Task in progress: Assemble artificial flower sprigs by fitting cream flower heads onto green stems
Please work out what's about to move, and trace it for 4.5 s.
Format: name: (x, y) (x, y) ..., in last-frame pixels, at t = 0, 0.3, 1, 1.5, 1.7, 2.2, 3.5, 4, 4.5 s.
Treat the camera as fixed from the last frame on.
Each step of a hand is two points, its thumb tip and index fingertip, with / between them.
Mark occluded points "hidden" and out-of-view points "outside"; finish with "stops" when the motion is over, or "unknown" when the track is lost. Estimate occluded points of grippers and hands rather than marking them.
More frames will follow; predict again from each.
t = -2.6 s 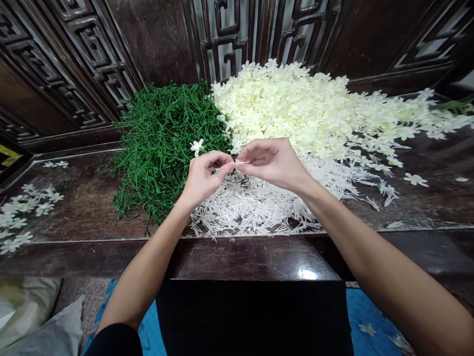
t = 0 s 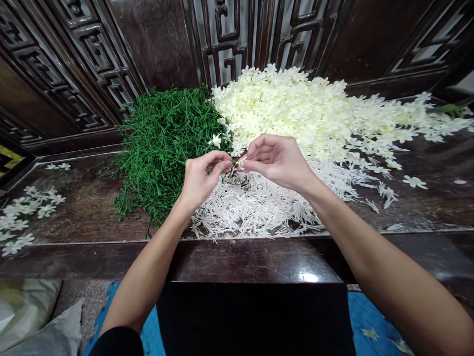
right hand: (236, 170)/(246, 159) (234, 171)/(246, 162) (237, 166)/(262, 154) (240, 165)/(269, 159) (237, 166)/(267, 161) (233, 168)/(259, 155) (233, 167)/(265, 155) (230, 169)/(263, 159) (232, 168)/(257, 155)

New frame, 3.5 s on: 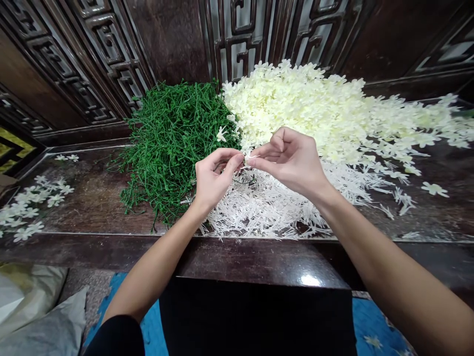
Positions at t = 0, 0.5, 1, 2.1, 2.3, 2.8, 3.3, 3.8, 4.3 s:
green stem sprig with cream flower: (221, 138) (222, 145) (225, 142) (245, 163) (251, 178) (120, 201) hidden hidden hidden
cream flower head: (248, 159) (246, 160) (248, 159) (256, 162) (266, 181) (133, 213) hidden hidden hidden
left hand: (244, 156)/(244, 159) (240, 159)/(240, 166) (243, 158)/(242, 165) (251, 163)/(248, 165) (265, 184)/(261, 184) (128, 212)/(102, 206) unknown
right hand: (245, 164)/(279, 153) (241, 166)/(276, 157) (243, 165)/(270, 153) (245, 179)/(241, 152) (260, 153)/(258, 140) (258, 163)/(255, 166) (254, 169)/(250, 174) (269, 141)/(259, 144) (270, 158)/(282, 173)

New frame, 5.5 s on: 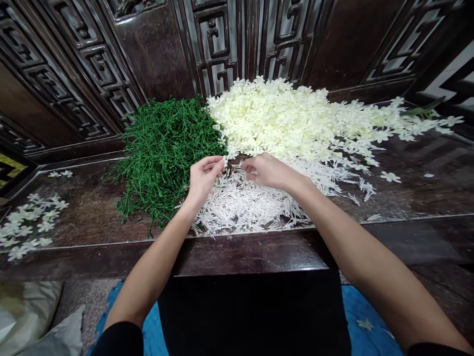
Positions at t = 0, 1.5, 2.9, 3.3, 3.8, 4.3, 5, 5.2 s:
cream flower head: (224, 161) (227, 164) (228, 166) (229, 166) (234, 170) (234, 168) (230, 165) (231, 164)
white plastic stamen: hidden hidden (239, 161) (235, 165) (236, 172) (235, 169) hidden hidden
left hand: (227, 162)/(225, 160) (228, 164)/(225, 163) (231, 166)/(227, 165) (231, 166)/(228, 165) (239, 171)/(235, 167) (235, 169)/(229, 164) (231, 166)/(224, 159) (233, 167)/(225, 160)
right hand: (250, 176)/(240, 174) (245, 179)/(244, 184) (240, 163)/(237, 165) (238, 166)/(238, 170) (235, 169)/(234, 174) (231, 174)/(236, 165) (228, 174)/(226, 154) (225, 172)/(225, 157)

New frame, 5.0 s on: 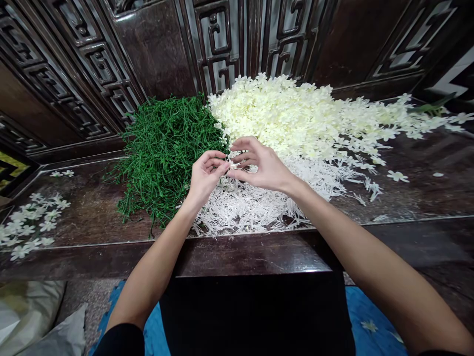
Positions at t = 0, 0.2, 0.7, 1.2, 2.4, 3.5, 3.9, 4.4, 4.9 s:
cream flower head: (232, 164) (233, 163) (231, 163) (231, 165) (235, 156) (235, 155) (237, 154) (236, 157) (234, 158)
green plastic stem: hidden hidden hidden hidden hidden (225, 173) (222, 163) (229, 160) (229, 162)
left hand: (232, 165)/(225, 158) (235, 166)/(226, 159) (231, 161)/(224, 155) (231, 161)/(221, 156) (219, 169)/(225, 169) (220, 177)/(225, 182) (218, 163)/(222, 164) (225, 163)/(229, 161) (225, 161)/(229, 165)
right hand: (230, 174)/(227, 153) (226, 172)/(226, 156) (237, 168)/(231, 149) (234, 169)/(233, 153) (236, 160)/(235, 157) (235, 161)/(237, 159) (236, 161)/(238, 156) (233, 161)/(235, 156) (236, 158)/(231, 164)

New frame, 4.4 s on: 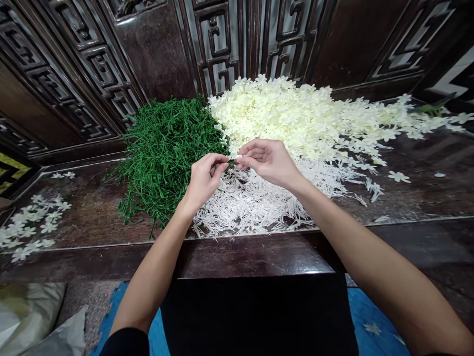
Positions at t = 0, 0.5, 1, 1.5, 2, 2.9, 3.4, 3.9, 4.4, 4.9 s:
left hand: (225, 164)/(229, 162) (225, 162)/(230, 166) (229, 163)/(232, 168) (229, 156)/(225, 179) (226, 155)/(225, 179) (228, 157)/(224, 178) (228, 156)/(224, 173) (226, 158)/(226, 171) (225, 152)/(223, 169) (227, 156)/(225, 171)
right hand: (233, 162)/(235, 157) (237, 160)/(232, 165) (236, 162)/(230, 171) (233, 165)/(229, 180) (233, 168)/(228, 179) (235, 168)/(234, 180) (235, 167)/(232, 178) (233, 169)/(229, 181) (231, 167)/(226, 175) (234, 166)/(227, 178)

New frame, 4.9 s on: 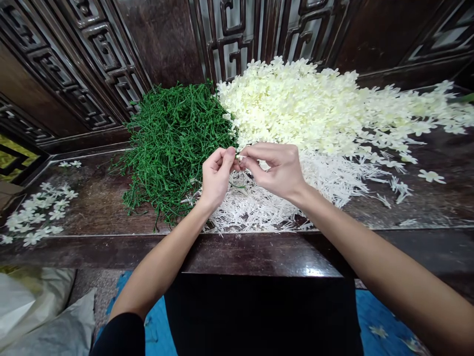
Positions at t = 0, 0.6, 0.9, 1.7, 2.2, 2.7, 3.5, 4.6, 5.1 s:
cream flower head: (240, 156) (239, 158) (239, 158) (240, 156) (241, 156) (244, 157) (251, 148) (247, 149) (246, 153)
green plastic stem: (236, 158) (237, 159) (236, 159) (235, 156) (237, 156) (220, 155) (240, 152) (241, 152) (242, 156)
left hand: (237, 147)/(234, 163) (237, 148)/(236, 166) (238, 146)/(236, 164) (234, 141)/(234, 164) (237, 141)/(237, 164) (216, 135)/(221, 154) (246, 159)/(245, 146) (241, 148)/(240, 154) (245, 151)/(241, 159)
right hand: (245, 158)/(236, 171) (248, 159)/(234, 172) (246, 160)/(232, 171) (242, 156)/(238, 165) (246, 156)/(239, 166) (239, 161)/(241, 164) (246, 151)/(248, 153) (248, 151)/(245, 158) (246, 155)/(247, 169)

